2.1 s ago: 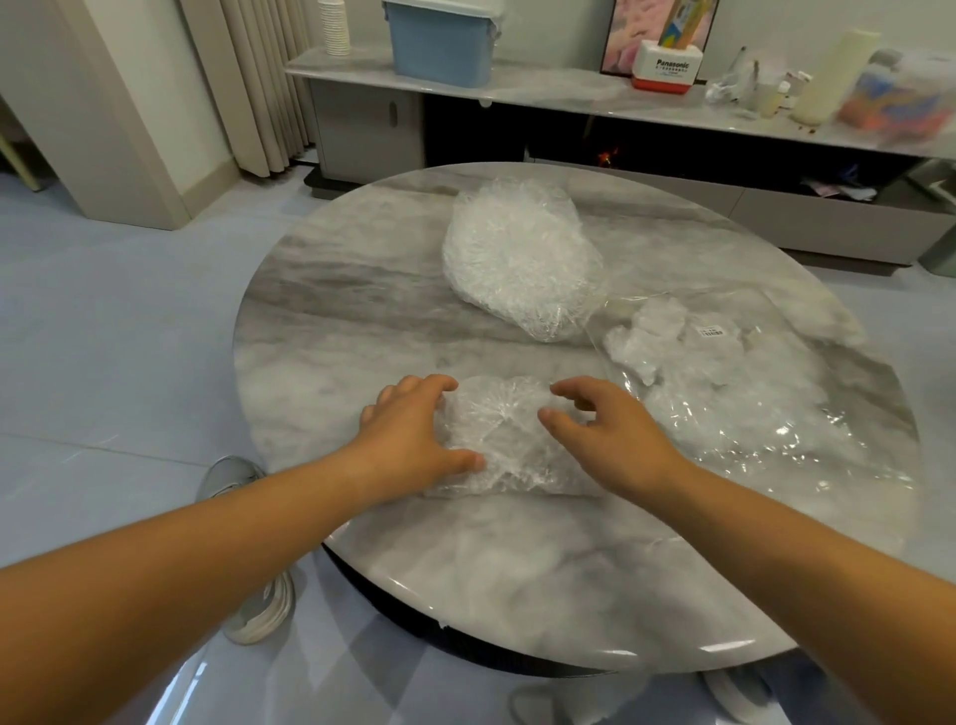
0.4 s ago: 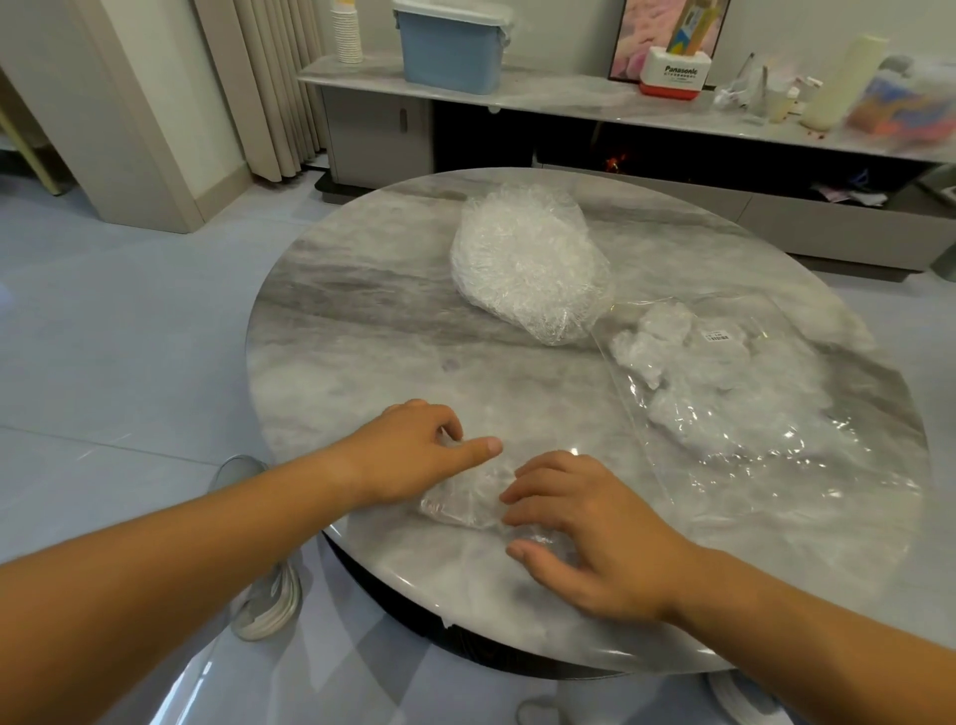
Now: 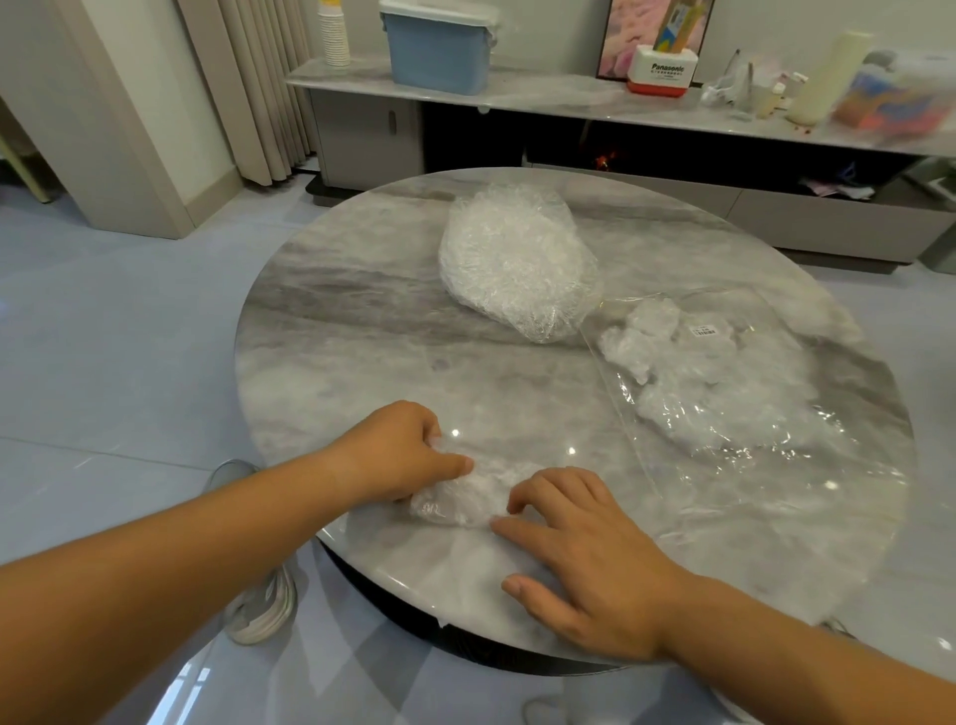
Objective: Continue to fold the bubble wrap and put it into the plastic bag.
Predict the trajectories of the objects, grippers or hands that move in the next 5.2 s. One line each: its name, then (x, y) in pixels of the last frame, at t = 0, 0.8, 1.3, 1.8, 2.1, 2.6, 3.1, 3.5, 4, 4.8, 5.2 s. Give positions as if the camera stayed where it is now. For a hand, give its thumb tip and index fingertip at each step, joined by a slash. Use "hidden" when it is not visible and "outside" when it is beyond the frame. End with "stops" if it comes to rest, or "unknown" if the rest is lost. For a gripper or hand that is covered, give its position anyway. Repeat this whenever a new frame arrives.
clear crinkled plastic wrap piece: (475, 493) (508, 493) (525, 513) (539, 452) (564, 462) (553, 503) (543, 499) (603, 438) (795, 450) (747, 434) hidden
left hand: (474, 464)/(431, 460) (500, 459)/(526, 456) (569, 485)/(540, 448) (537, 447)/(533, 439) (558, 458)/(567, 446) (549, 469)/(589, 491) (548, 476)/(558, 465) (597, 423)/(603, 385) (760, 490)/(741, 508) (757, 566)/(728, 460) (747, 573)/(724, 468)
right hand: (504, 575)/(494, 532) (533, 580)/(511, 512) (555, 589)/(542, 554) (597, 527)/(567, 479) (640, 436)/(575, 449) (619, 524)/(579, 484) (588, 580)/(555, 495) (673, 444)/(611, 454) (900, 401)/(818, 458) (853, 391)/(739, 439) (828, 388)/(767, 423)

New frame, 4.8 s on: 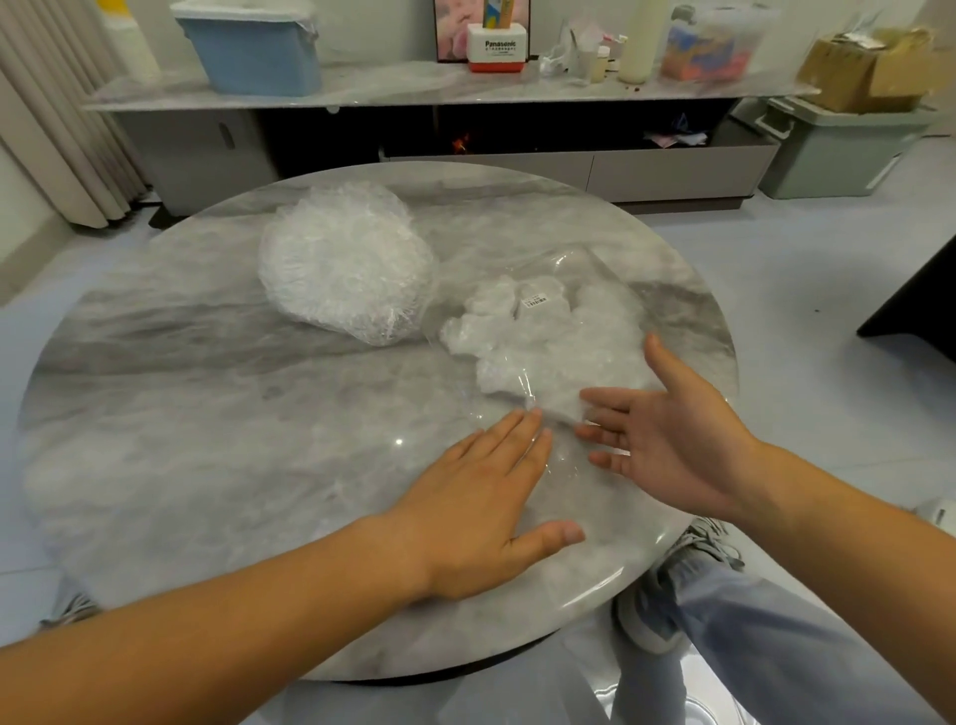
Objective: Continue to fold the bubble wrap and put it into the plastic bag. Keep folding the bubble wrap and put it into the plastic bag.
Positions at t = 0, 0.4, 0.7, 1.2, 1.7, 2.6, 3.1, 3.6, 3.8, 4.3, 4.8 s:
clear crinkled plastic wrap piece: hidden hidden hidden hidden (339, 339) (296, 475) (300, 462) (340, 494) (334, 495) (291, 530) (273, 545)
left hand: (575, 527)/(553, 426) (569, 536)/(551, 433) (567, 533)/(567, 440) (382, 375)/(371, 390) (369, 428)/(357, 401) (278, 503)/(257, 473) (283, 478)/(227, 408) (311, 499)/(261, 404) (310, 494)/(259, 402) (276, 559)/(275, 457) (269, 504)/(229, 515)
right hand: (642, 334)/(571, 400) (625, 335)/(592, 378) (631, 339)/(603, 381) (487, 358)/(481, 397) (373, 406)/(394, 435) (326, 477)/(316, 477) (329, 484)/(323, 454) (322, 420)/(335, 417) (314, 431)/(317, 427) (308, 612)/(300, 577) (296, 635)/(290, 572)

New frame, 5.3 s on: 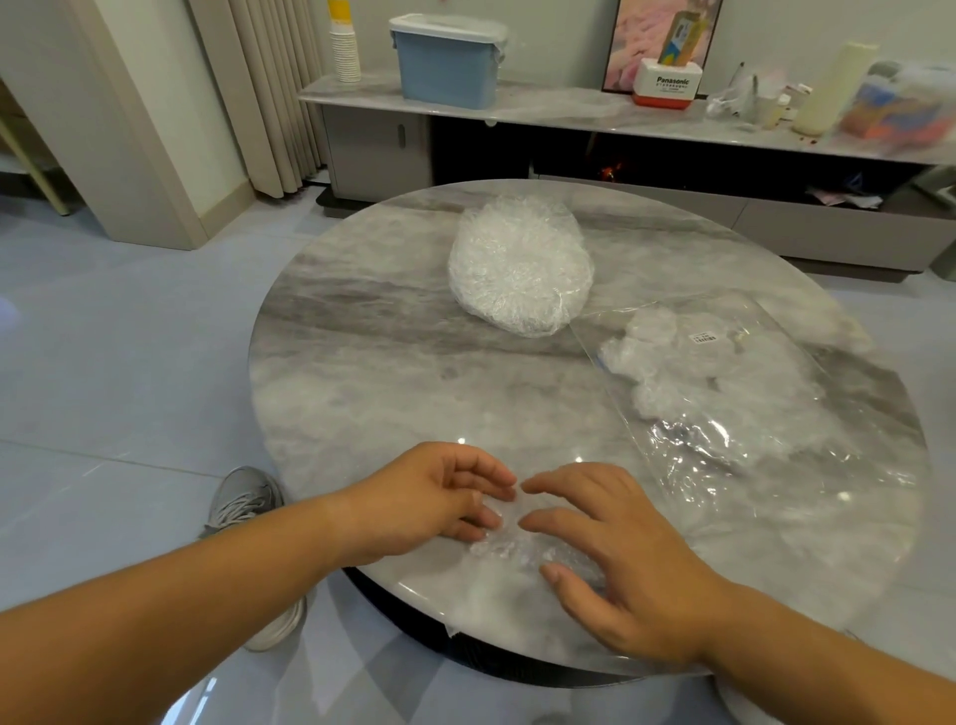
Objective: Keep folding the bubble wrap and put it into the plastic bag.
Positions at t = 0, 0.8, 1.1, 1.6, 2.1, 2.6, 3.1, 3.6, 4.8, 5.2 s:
clear crinkled plastic wrap piece: (511, 535) (512, 539) (518, 483) (550, 503) (536, 517) (531, 498) (605, 453) (806, 491) (717, 443) hidden
left hand: (477, 505)/(509, 488) (533, 516)/(520, 497) (516, 471)/(509, 450) (545, 490)/(546, 474) (522, 490)/(559, 505) (532, 494)/(538, 473) (602, 451)/(608, 413) (767, 525)/(745, 528) (753, 585)/(750, 476) (728, 586)/(746, 477)
right hand: (542, 565)/(521, 526) (561, 637)/(530, 568) (598, 526)/(572, 488) (626, 450)/(567, 463) (585, 566)/(552, 502) (587, 573)/(560, 491) (670, 442)/(610, 464) (911, 417)/(821, 489) (822, 429)/(728, 459) (817, 409)/(731, 442)

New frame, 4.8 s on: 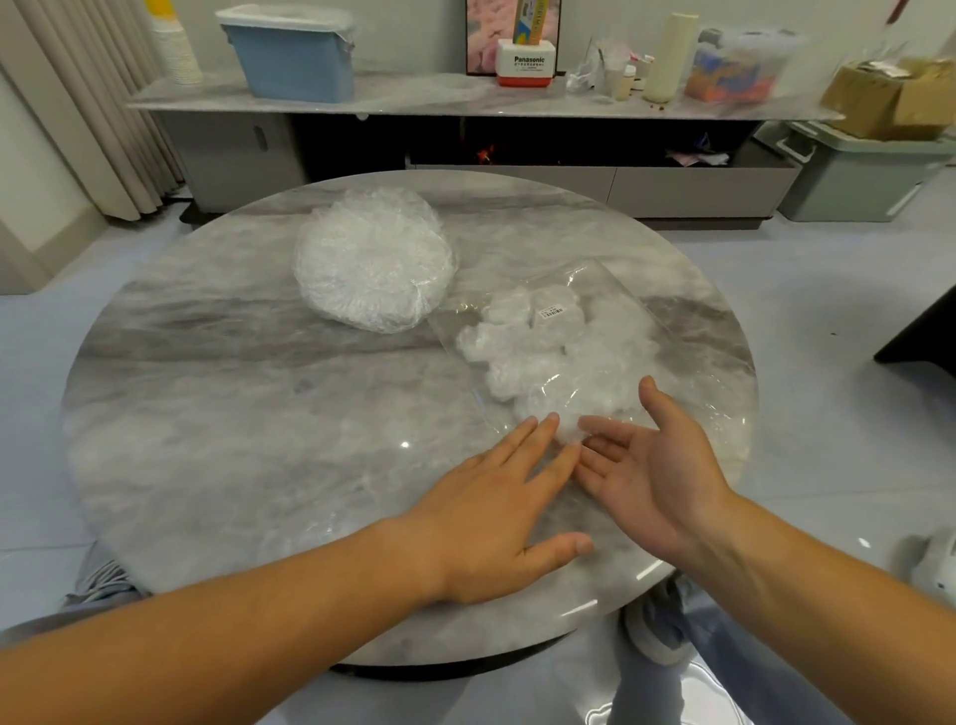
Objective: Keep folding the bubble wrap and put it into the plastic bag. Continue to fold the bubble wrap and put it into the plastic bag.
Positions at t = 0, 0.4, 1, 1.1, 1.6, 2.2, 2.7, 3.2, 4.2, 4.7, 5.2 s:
clear crinkled plastic wrap piece: hidden hidden hidden hidden hidden (351, 453) (332, 511) (353, 455) (347, 481) (362, 485) (335, 535)
left hand: (586, 541)/(582, 436) (565, 548)/(575, 438) (430, 397)/(416, 363) (393, 369)/(382, 357) (371, 377)/(358, 335) (338, 610)/(344, 516) (320, 577)/(348, 544) (336, 483)/(344, 469) (346, 488)/(293, 412) (353, 503)/(313, 411) (323, 546)/(327, 436)
right hand: (639, 379)/(573, 422) (631, 361)/(576, 405) (516, 356)/(510, 383) (444, 400)/(450, 413) (438, 431)/(443, 410) (376, 619)/(388, 586) (408, 578)/(413, 580) (389, 502)/(380, 473) (379, 454)/(381, 460) (372, 395)/(350, 430) (370, 614)/(351, 546)

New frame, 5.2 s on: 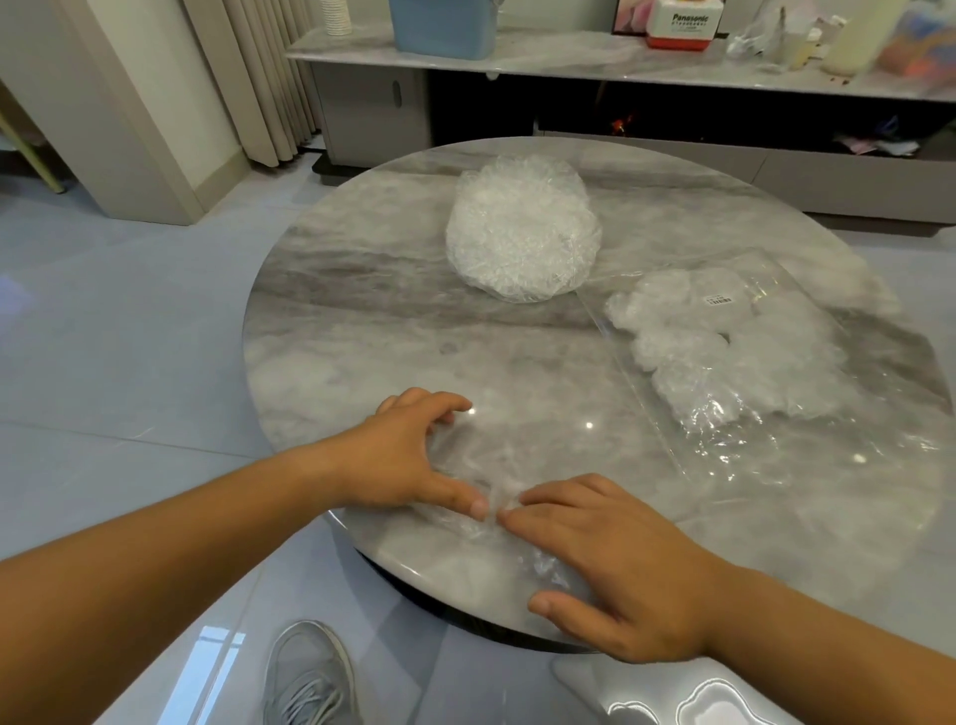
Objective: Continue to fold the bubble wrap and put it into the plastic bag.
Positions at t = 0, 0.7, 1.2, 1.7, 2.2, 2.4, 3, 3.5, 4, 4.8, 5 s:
clear crinkled plastic wrap piece: (493, 501) (471, 496) (481, 496) (549, 526) (549, 531) (534, 536) (534, 509) (530, 499) (524, 516) (496, 545) (526, 506)
left hand: (492, 511)/(480, 403) (453, 472)/(410, 462) (489, 464)/(466, 463) (504, 504)/(543, 488) (529, 497)/(542, 484) (571, 493)/(556, 457) (540, 490)/(532, 479) (531, 490)/(514, 472) (521, 490)/(519, 454) (502, 530)/(480, 521) (509, 487)/(502, 488)
right hand: (530, 585)/(504, 515) (535, 609)/(517, 543) (504, 577)/(505, 541) (575, 546)/(553, 513) (578, 609)/(575, 589) (579, 624)/(581, 603) (630, 493)/(602, 488) (616, 416)/(566, 460) (570, 541)/(547, 495) (539, 644)/(516, 551) (564, 583)/(552, 486)

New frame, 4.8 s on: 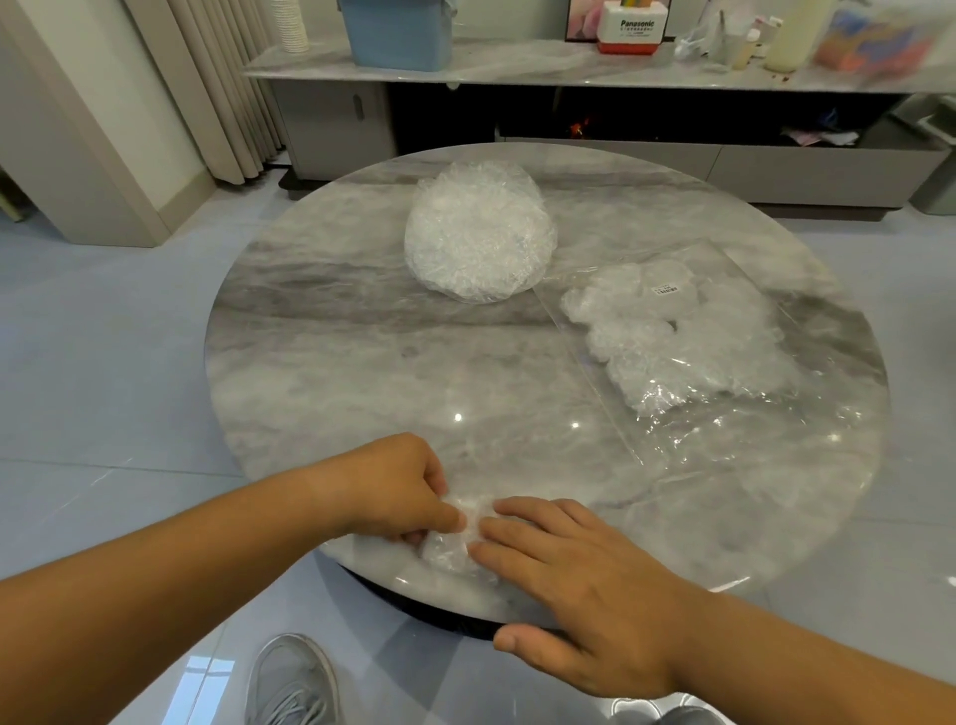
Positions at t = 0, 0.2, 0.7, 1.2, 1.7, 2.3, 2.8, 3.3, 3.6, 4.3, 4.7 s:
clear crinkled plastic wrap piece: (460, 538) (486, 497) (616, 403) (793, 440) (818, 413) (776, 372) (760, 341) (763, 345) (758, 359) stops
clear plastic bag with label: (687, 348) (687, 348) (687, 348) (696, 359) (693, 361) (672, 358) (658, 355) (661, 356) (659, 359) (668, 345) (668, 345)
left hand: (463, 522)/(442, 516) (467, 480)/(460, 482) (608, 393)/(599, 388) (764, 470)/(740, 450) (742, 500)/(730, 448) (740, 528)/(728, 426) (717, 524)/(712, 428) (707, 524)/(707, 429) (713, 527)/(712, 431) (507, 329)/(496, 301) (500, 318)/(477, 295)
right hand: (496, 626)/(474, 540) (513, 565)/(504, 475) (717, 357)/(645, 394) (910, 363)/(820, 436) (931, 375)/(839, 426) (921, 331)/(783, 377) (875, 317)/(770, 342) (897, 328)/(789, 346) (874, 367)/(807, 407) (625, 352)/(610, 362) (524, 403)/(526, 383)

